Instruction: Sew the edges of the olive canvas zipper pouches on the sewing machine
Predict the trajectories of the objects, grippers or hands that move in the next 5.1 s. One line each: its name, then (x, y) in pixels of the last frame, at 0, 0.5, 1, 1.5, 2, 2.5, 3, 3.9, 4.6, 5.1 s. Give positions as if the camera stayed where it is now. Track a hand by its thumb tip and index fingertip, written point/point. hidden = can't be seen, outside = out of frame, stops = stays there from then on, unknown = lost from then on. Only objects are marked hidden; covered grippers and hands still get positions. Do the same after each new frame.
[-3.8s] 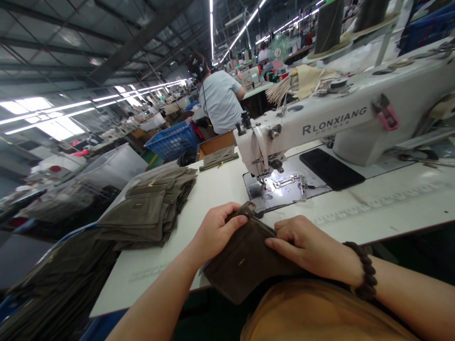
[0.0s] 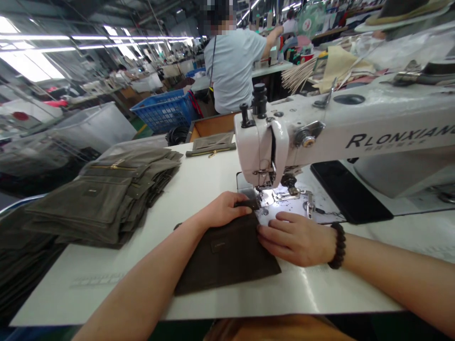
olive canvas zipper pouch: (226, 252) (230, 249) (233, 220) (238, 223) (236, 221) (237, 223) (236, 222) (236, 219) (238, 215) (227, 205)
left hand: (251, 210)/(252, 212) (252, 205)/(255, 206) (249, 186)/(252, 180) (254, 187)/(260, 179) (254, 186)/(261, 183) (254, 185)/(262, 184) (254, 186)/(260, 185) (250, 185)/(258, 185) (248, 179)/(258, 180) (263, 236)/(263, 215)
right hand: (270, 245)/(261, 241) (273, 243)/(269, 243) (266, 214)/(262, 214) (274, 221)/(266, 219) (273, 222)/(265, 221) (271, 222)/(265, 221) (270, 221)/(263, 220) (269, 218)/(262, 217) (267, 212)/(259, 209) (311, 220)/(305, 211)

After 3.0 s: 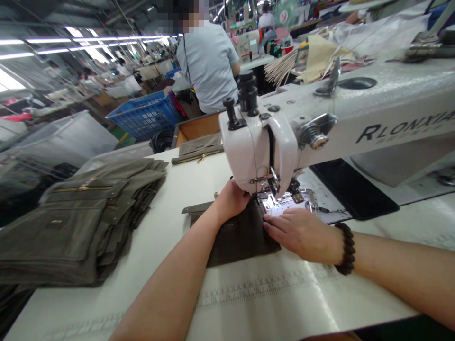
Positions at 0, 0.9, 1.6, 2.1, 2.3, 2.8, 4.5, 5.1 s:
olive canvas zipper pouch: (236, 234) (236, 230) (237, 224) (223, 217) stops
metal swing-away seam guide: (311, 201) (311, 201) (311, 201) (314, 213) (291, 206) hidden (290, 203) (290, 203)
left hand: (251, 190)/(258, 188) (247, 190)/(255, 188) (244, 183)/(254, 182) (268, 247)/(265, 223) (262, 229)/(264, 219) (245, 209)/(253, 207) (255, 224)/(264, 218) (250, 222)/(266, 216)
right hand: (274, 230)/(266, 228) (272, 226)/(264, 224) (269, 218)/(260, 215) (317, 222)/(310, 213) (284, 214)/(287, 206) (273, 214)/(274, 210) unknown

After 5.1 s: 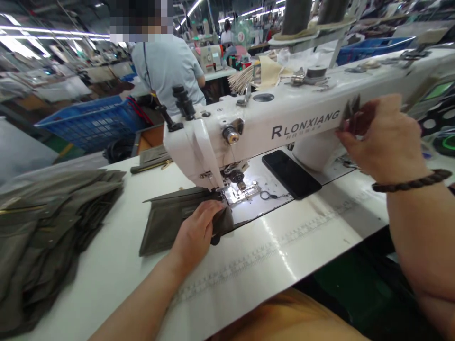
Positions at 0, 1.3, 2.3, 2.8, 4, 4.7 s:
pink thread snips: (351, 117) (239, 217) (236, 221) (239, 219) (239, 222) (248, 218)
left hand: (210, 218)/(224, 210) (224, 225)/(223, 220) (225, 225)/(224, 224) (227, 227)/(225, 228) (225, 227)/(224, 229) (222, 228)/(222, 232)
right hand: (342, 135)/(362, 114) (241, 223)/(238, 212) (238, 224)/(238, 216) (243, 224)/(236, 218) (238, 226)/(235, 216) (250, 223)/(240, 220)

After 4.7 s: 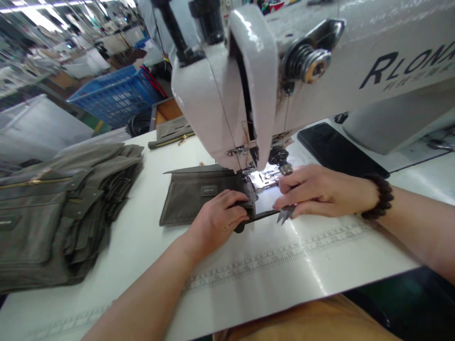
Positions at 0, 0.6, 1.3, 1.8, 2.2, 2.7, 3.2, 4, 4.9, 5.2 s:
pink thread snips: (288, 210) (276, 226) (271, 215) (271, 200) (267, 199) (268, 203) (268, 204) (270, 203) (273, 199) (272, 203)
left hand: (249, 215)/(248, 218) (248, 211)/(250, 211) (241, 199)/(246, 200) (241, 198)/(244, 203) (241, 201)/(247, 203) (244, 206)/(249, 205) stops
right hand: (288, 215)/(272, 209) (267, 210)/(261, 211) (269, 204)/(262, 210) (266, 200)/(260, 194) (262, 201)/(265, 195) (264, 205)/(268, 202) (264, 207)/(272, 204) (268, 206)/(273, 204) (267, 206)/(269, 205) (270, 206)/(267, 203)

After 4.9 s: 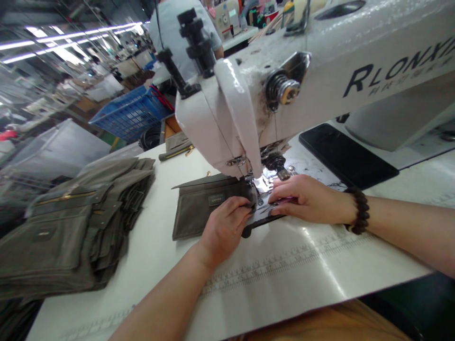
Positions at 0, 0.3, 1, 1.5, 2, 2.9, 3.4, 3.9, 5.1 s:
pink thread snips: (277, 204) (276, 207) (276, 210) (278, 208) (277, 209) (343, 167) (377, 145) hidden (395, 160)
left hand: (250, 213)/(253, 213) (249, 213)/(254, 213) (253, 216)/(257, 214) (252, 215)/(255, 215) (251, 215)/(255, 216) (256, 219)/(258, 212) (254, 218)/(260, 214) (258, 218)/(261, 216) (259, 222)/(259, 222)

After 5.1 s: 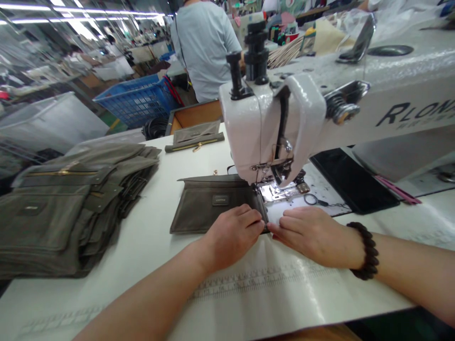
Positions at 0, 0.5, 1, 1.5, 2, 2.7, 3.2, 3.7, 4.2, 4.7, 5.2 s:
olive canvas zipper pouch: (218, 204) (218, 199) (217, 185) (215, 180) (215, 180) (209, 188) (255, 262) (246, 247) (249, 261) (252, 270) (252, 267)
left hand: (263, 230)/(262, 230) (258, 225)/(263, 219) (253, 208)/(258, 203) (251, 199)/(256, 194) (253, 199)/(255, 196) (247, 206)/(250, 201) (256, 234)/(262, 213) (283, 303)/(280, 275) (276, 320)/(286, 308) outside/(298, 335) outside/(295, 338)
right hand: (276, 234)/(274, 232) (277, 229)/(274, 226) (270, 218)/(265, 206) (269, 219)/(264, 207) (268, 220)/(265, 208) (271, 220)/(274, 216) (277, 239)/(270, 226) (281, 245)/(272, 232) outside/(303, 325) outside outside

